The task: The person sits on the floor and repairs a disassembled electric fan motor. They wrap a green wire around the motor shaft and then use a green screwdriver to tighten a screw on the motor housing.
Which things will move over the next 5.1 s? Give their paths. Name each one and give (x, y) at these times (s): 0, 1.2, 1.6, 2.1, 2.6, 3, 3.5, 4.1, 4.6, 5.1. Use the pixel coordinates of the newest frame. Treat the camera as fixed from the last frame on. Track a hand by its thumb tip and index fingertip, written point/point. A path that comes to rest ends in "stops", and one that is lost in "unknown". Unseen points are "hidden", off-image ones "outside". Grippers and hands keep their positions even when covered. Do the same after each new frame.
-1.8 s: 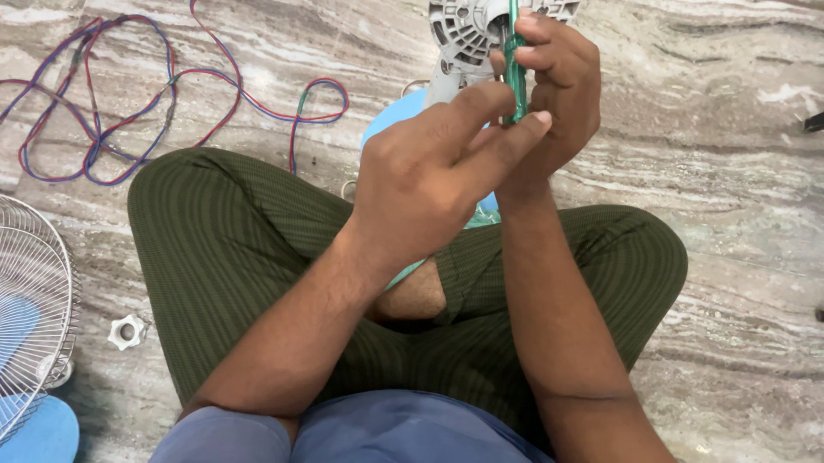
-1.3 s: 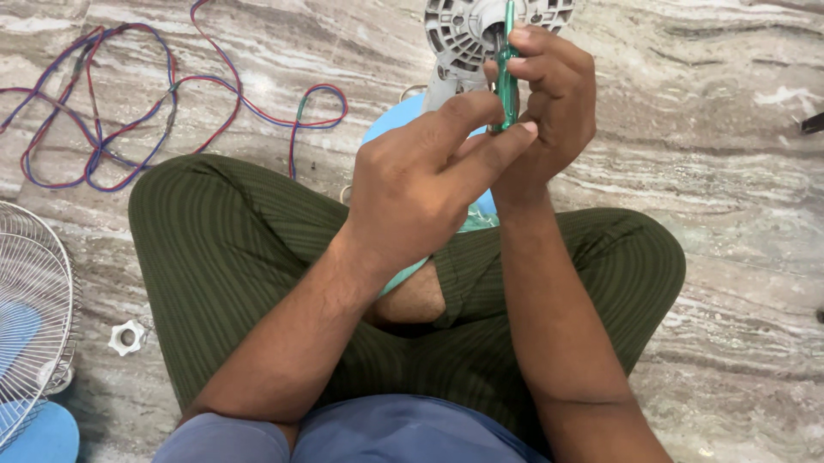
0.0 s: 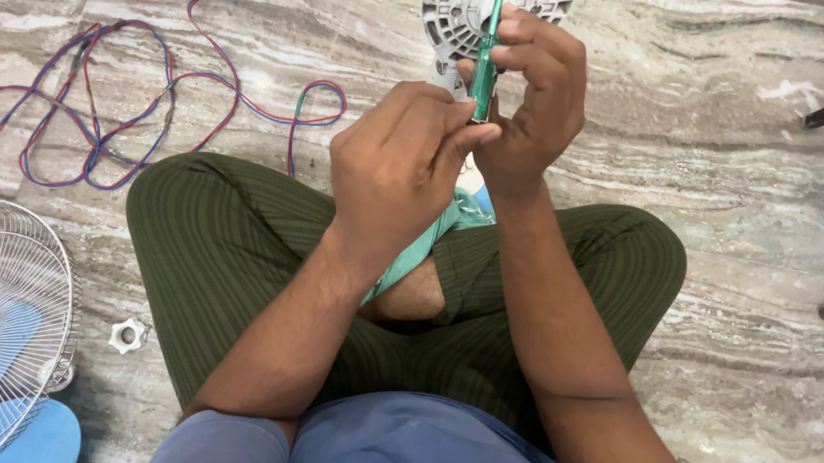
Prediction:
green screwdriver: (487, 71) (485, 75) (486, 69) (484, 64) (484, 65) (491, 64) (500, 52) (499, 52) (505, 61) (497, 58)
left hand: (497, 122)/(464, 105) (496, 136)/(470, 114) (496, 133)/(476, 111) (490, 121)/(489, 113) (489, 120)/(492, 111) (523, 121)/(467, 109) (519, 118)/(489, 97) (500, 116)/(501, 101) (527, 133)/(499, 98) (522, 122)/(474, 103)
right hand: (455, 65)/(497, 48) (454, 69)/(489, 60) (458, 56)/(492, 58) (462, 53)/(495, 56) (463, 51)/(494, 57) (472, 65)/(489, 41) (491, 84)/(509, 34) (493, 46)/(500, 49) (483, 51)/(501, 41) (492, 67)/(496, 41)

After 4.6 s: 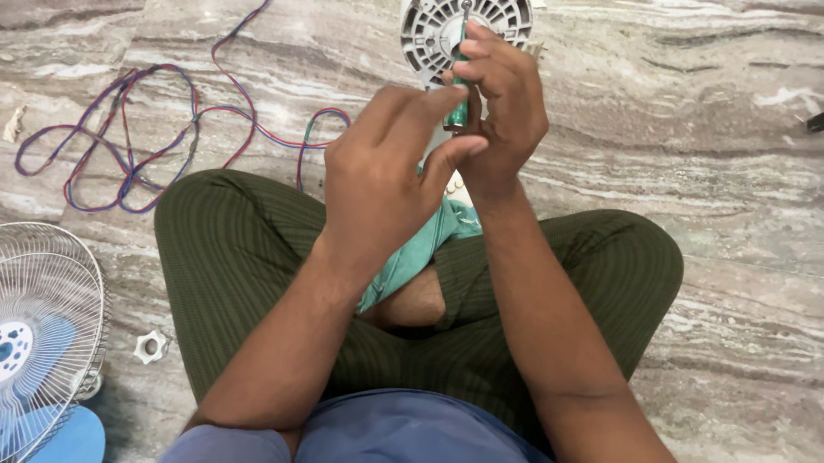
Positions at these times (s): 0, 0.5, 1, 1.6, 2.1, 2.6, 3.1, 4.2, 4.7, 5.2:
green screwdriver: (460, 80) (454, 78) (449, 76) (451, 76) (452, 69) (453, 81) (443, 80) (448, 86) (441, 88) (429, 92)
left hand: (478, 137)/(450, 109) (479, 129)/(437, 117) (475, 133)/(436, 122) (465, 123)/(451, 106) (467, 126)/(443, 108) (466, 131)/(435, 122) (467, 133)/(427, 127) (478, 143)/(452, 104) (478, 138)/(408, 155) (464, 125)/(402, 133)
right hand: (447, 74)/(461, 65) (452, 86)/(456, 65) (444, 81)/(458, 55) (439, 77)/(449, 54) (451, 83)/(451, 59) (438, 82)/(460, 68) (437, 94)/(455, 54) (432, 79)/(435, 62) (432, 77)/(446, 73) (429, 82)/(431, 76)

